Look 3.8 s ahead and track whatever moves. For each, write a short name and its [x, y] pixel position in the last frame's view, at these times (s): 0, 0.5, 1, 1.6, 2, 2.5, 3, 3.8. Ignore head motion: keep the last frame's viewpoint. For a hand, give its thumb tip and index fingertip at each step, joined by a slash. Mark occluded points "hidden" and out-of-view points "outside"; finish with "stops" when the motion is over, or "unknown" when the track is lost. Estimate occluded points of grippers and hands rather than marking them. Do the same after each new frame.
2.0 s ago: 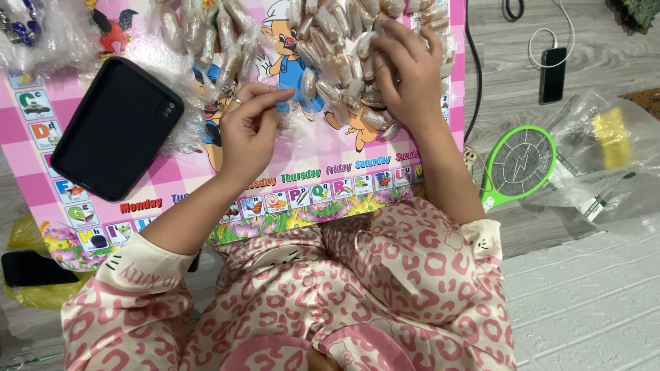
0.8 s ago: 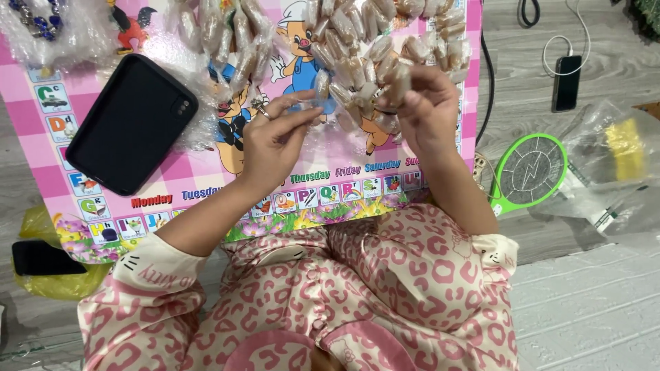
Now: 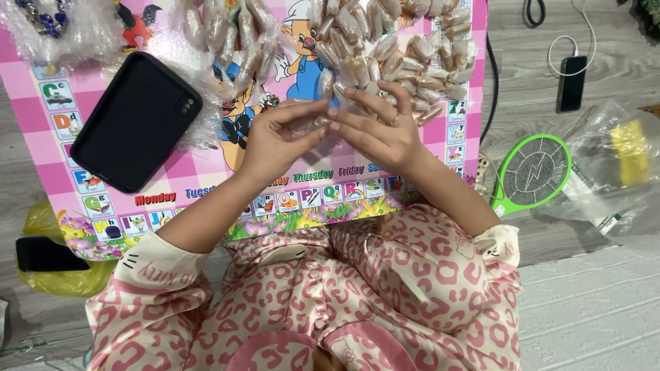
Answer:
brown candy piece: [332, 121] [334, 125] [331, 123] [334, 126] [332, 135] [331, 129] [331, 132] [326, 144]
clear plastic candy wrapper: [318, 130] [323, 130] [320, 131] [329, 134] [326, 140] [329, 134] [329, 135] [323, 148]
left hand: [325, 131]/[324, 100] [330, 134]/[319, 86] [324, 131]/[324, 106] [319, 134]/[322, 108] [326, 144]/[328, 122] [329, 142]/[326, 118] [325, 146]/[326, 123] [320, 148]/[328, 139]
right hand: [337, 127]/[329, 123] [344, 133]/[345, 111] [348, 130]/[342, 130] [362, 110]/[342, 82] [352, 94]/[345, 66] [346, 137]/[345, 121] [349, 139]/[348, 126] [348, 135]/[349, 133]

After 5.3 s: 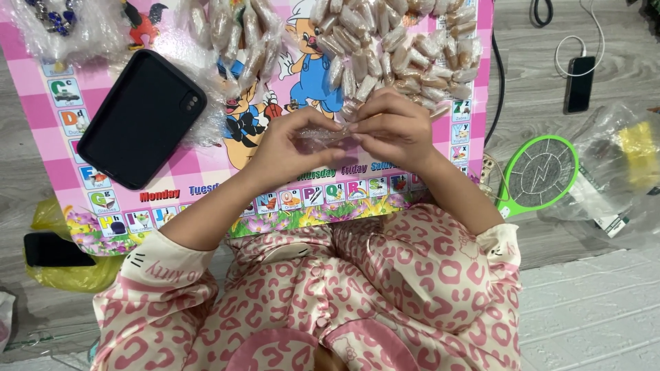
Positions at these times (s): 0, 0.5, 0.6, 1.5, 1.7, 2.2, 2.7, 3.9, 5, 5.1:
brown candy piece: [330, 136] [337, 134] [334, 133] [351, 127] [351, 129] [342, 132] [333, 138] [335, 133] stops
clear plastic candy wrapper: [326, 138] [331, 137] [328, 135] [345, 128] [348, 130] [340, 132] [331, 139] [335, 133] stops
left hand: [337, 152]/[336, 130] [334, 136]/[334, 134] [335, 137]/[335, 121] [329, 133]/[334, 126] [330, 136]/[337, 129] [330, 137]/[327, 131] [339, 150]/[340, 126] [329, 144]/[335, 121] stops
right hand: [351, 132]/[352, 132] [352, 134]/[354, 133] [350, 136]/[353, 136] [372, 122]/[358, 95] [350, 146]/[347, 112] [349, 138]/[351, 128] [347, 139]/[347, 133] [354, 132]/[359, 129] [347, 150]/[355, 131] [353, 171]/[353, 140]

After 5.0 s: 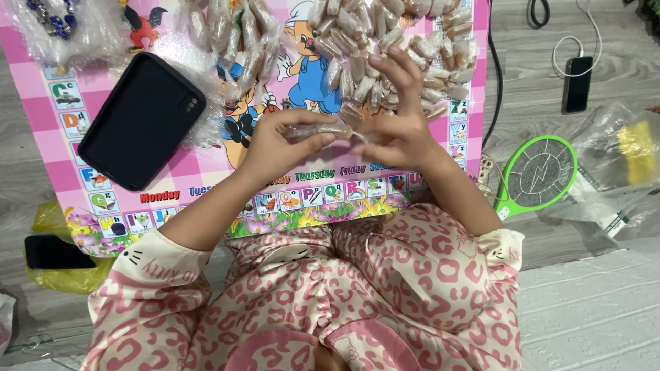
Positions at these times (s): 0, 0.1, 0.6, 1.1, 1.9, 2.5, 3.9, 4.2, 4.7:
brown candy piece: [330, 131] [332, 133] [336, 137] [332, 133] [308, 125] [319, 124] [339, 158] [341, 163] [356, 181]
clear plastic candy wrapper: [330, 131] [332, 135] [334, 137] [335, 134] [308, 129] [320, 131] [339, 158] [341, 163] [356, 181]
left hand: [329, 143]/[331, 124] [327, 139]/[333, 126] [329, 136]/[333, 136] [324, 138]/[326, 129] [293, 99]/[307, 102] [296, 95]/[312, 100] [336, 159]/[351, 143] [341, 174]/[349, 153] [342, 179]/[332, 198]
right hand: [347, 150]/[354, 132] [352, 171]/[353, 141] [346, 120]/[349, 120] [351, 133]/[345, 145] [321, 143]/[314, 162] [348, 144]/[334, 174] [361, 149]/[344, 170] [364, 166]/[349, 172] [348, 203]/[351, 167]

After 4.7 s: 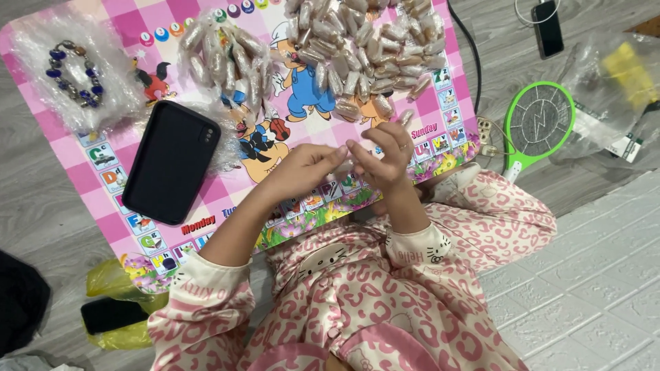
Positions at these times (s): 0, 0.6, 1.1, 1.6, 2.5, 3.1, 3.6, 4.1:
brown candy piece: [356, 150] [351, 144] [348, 147] [350, 145] [288, 116] [245, 96] stops
clear plastic candy wrapper: [356, 150] [351, 144] [348, 147] [350, 145] [288, 116] [245, 96] stops
clear plastic candy wrapper: hidden hidden hidden hidden hidden [230, 133] [223, 139] [274, 170]
left hand: [343, 151]/[342, 174] [350, 154]/[348, 142] [342, 138]/[338, 153] [351, 148]/[350, 151] [133, 105]/[122, 102] [236, 140]/[220, 117] [208, 116]/[210, 106] [268, 146]/[270, 147]
right hand: [354, 170]/[348, 142] [364, 124]/[363, 145] [356, 131]/[355, 135] [362, 133]/[361, 134] [415, 121]/[396, 122] [402, 122]/[387, 128] [403, 121]/[388, 127] [419, 147]/[391, 135]

